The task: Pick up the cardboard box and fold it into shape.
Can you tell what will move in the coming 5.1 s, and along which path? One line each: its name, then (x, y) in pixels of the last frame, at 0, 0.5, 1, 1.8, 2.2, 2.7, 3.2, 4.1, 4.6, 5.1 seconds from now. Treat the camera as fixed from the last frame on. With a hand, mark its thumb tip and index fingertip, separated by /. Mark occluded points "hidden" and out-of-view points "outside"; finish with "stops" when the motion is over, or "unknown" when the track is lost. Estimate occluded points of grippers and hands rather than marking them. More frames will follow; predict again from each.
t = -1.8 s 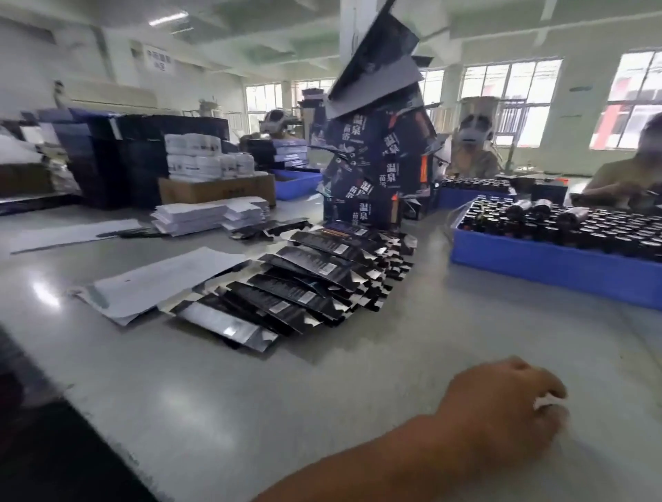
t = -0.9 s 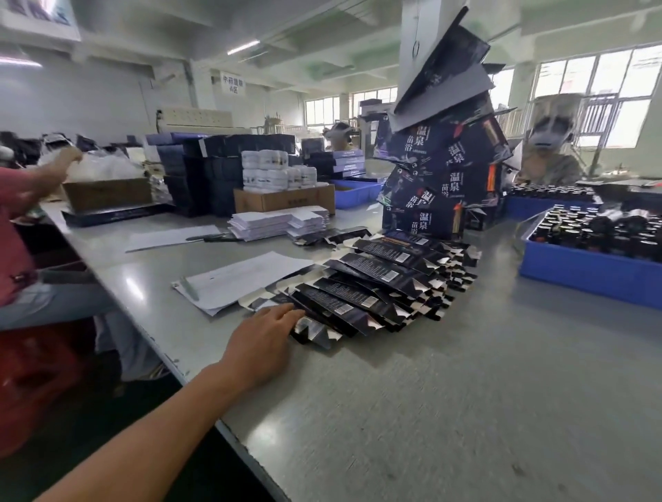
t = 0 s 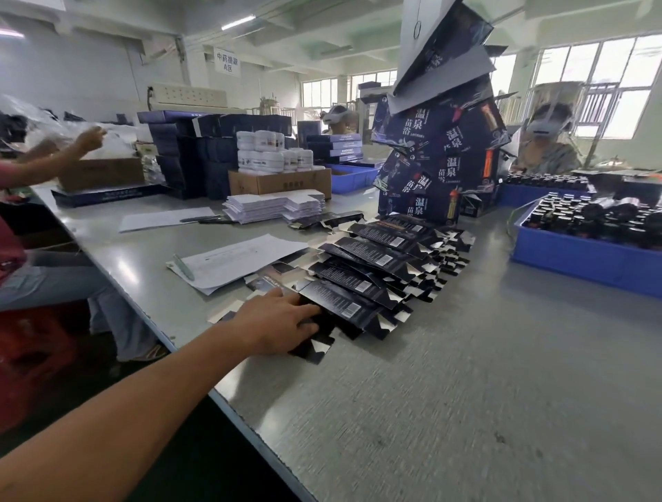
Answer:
dark printed cardboard box: hidden hidden hidden (650, 383) outside outside outside outside outside outside

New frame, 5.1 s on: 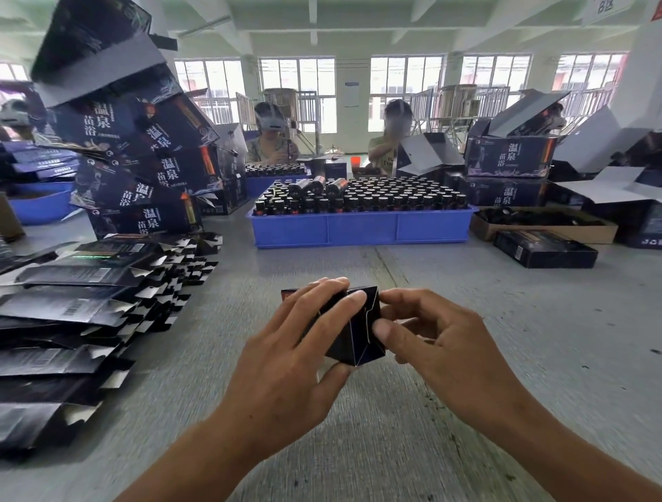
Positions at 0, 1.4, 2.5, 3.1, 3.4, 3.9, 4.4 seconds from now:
dark printed cardboard box: (337, 324) (356, 294) (353, 340) (356, 349) stops
left hand: (351, 363)/(356, 291) (342, 344)/(345, 282) (344, 330)/(334, 276) (325, 309)/(339, 289) (328, 308)/(340, 293) (330, 299)/(337, 294) (327, 312)/(343, 286)
right hand: (377, 324)/(377, 295) (380, 337)/(393, 285) (390, 325)/(390, 265) (396, 311)/(371, 282) (396, 314)/(398, 290) (403, 306)/(390, 278) (403, 307)/(385, 291)

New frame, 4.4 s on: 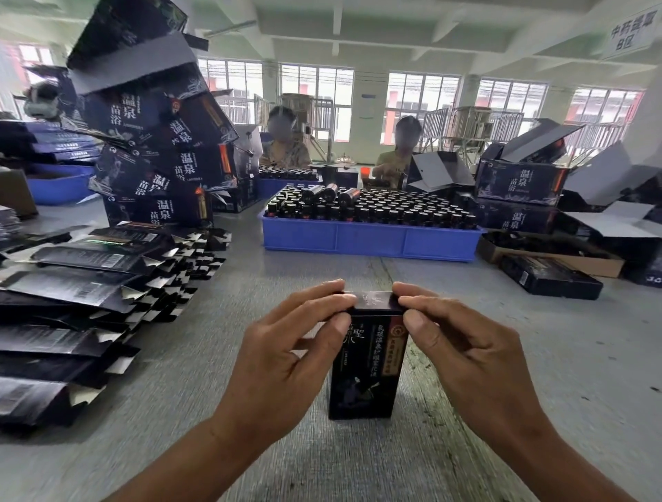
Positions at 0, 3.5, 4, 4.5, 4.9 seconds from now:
dark printed cardboard box: (368, 358) hidden hidden hidden (575, 260)
dark printed cardboard box: (37, 401) (37, 401) (138, 387) (236, 374) (311, 364)

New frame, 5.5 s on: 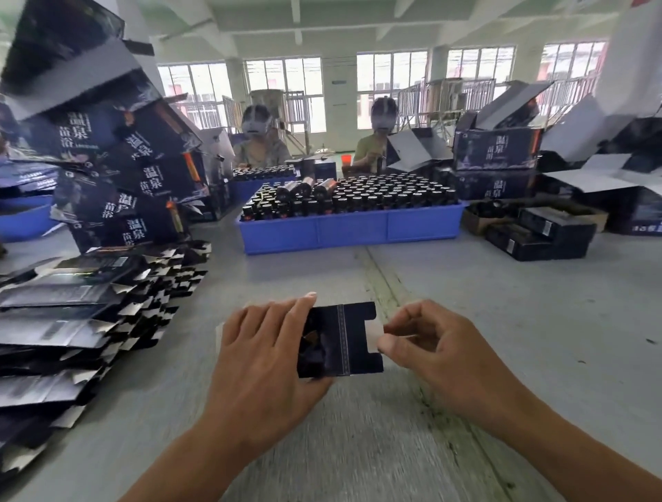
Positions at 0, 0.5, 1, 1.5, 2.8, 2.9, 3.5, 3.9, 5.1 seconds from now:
dark printed cardboard box: (310, 342) (327, 349) (333, 342) (316, 344) (313, 342) (298, 332) (306, 337) (320, 344) (335, 342)
left hand: (339, 371)/(307, 305) (342, 379)/(343, 302) (345, 375)/(357, 310) (326, 374)/(335, 331) (329, 371)/(340, 326) (322, 364)/(327, 317) (335, 374)/(309, 281) (344, 379)/(323, 289) (364, 381)/(329, 296)
right hand: (379, 339)/(387, 331) (371, 348)/(354, 319) (376, 346)/(369, 303) (359, 349)/(368, 280) (351, 351)/(344, 314) (341, 344)/(333, 297) (346, 330)/(341, 310) (356, 335)/(351, 317) (359, 330)/(355, 310)

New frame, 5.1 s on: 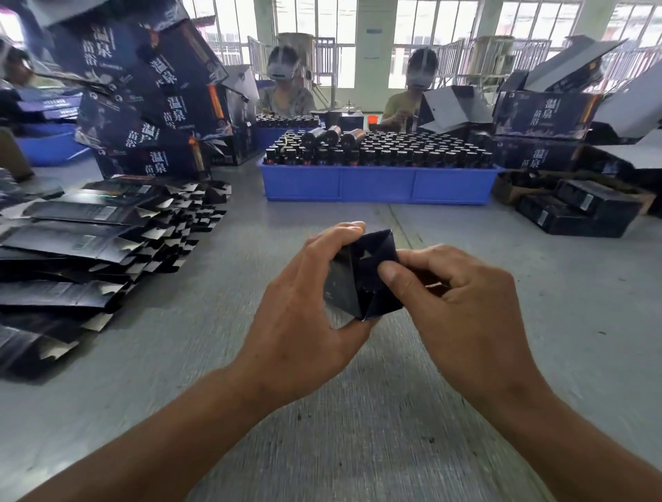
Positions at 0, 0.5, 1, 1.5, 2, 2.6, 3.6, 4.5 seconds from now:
dark printed cardboard box: (360, 275) (357, 273) (358, 272) (345, 254) (355, 246) (366, 284) (356, 296) (356, 298)
left hand: (385, 316)/(359, 228) (382, 313)/(356, 228) (387, 312)/(356, 227) (367, 315)/(392, 236) (311, 236)/(289, 204) (346, 276)/(337, 216) (331, 252)/(354, 237) (327, 243)/(319, 216)
right hand: (387, 265)/(383, 247) (384, 266)/(380, 251) (389, 263)/(377, 252) (354, 295)/(391, 204) (374, 309)/(370, 270) (413, 254)/(412, 212) (405, 259)/(390, 229) (411, 252)/(397, 225)

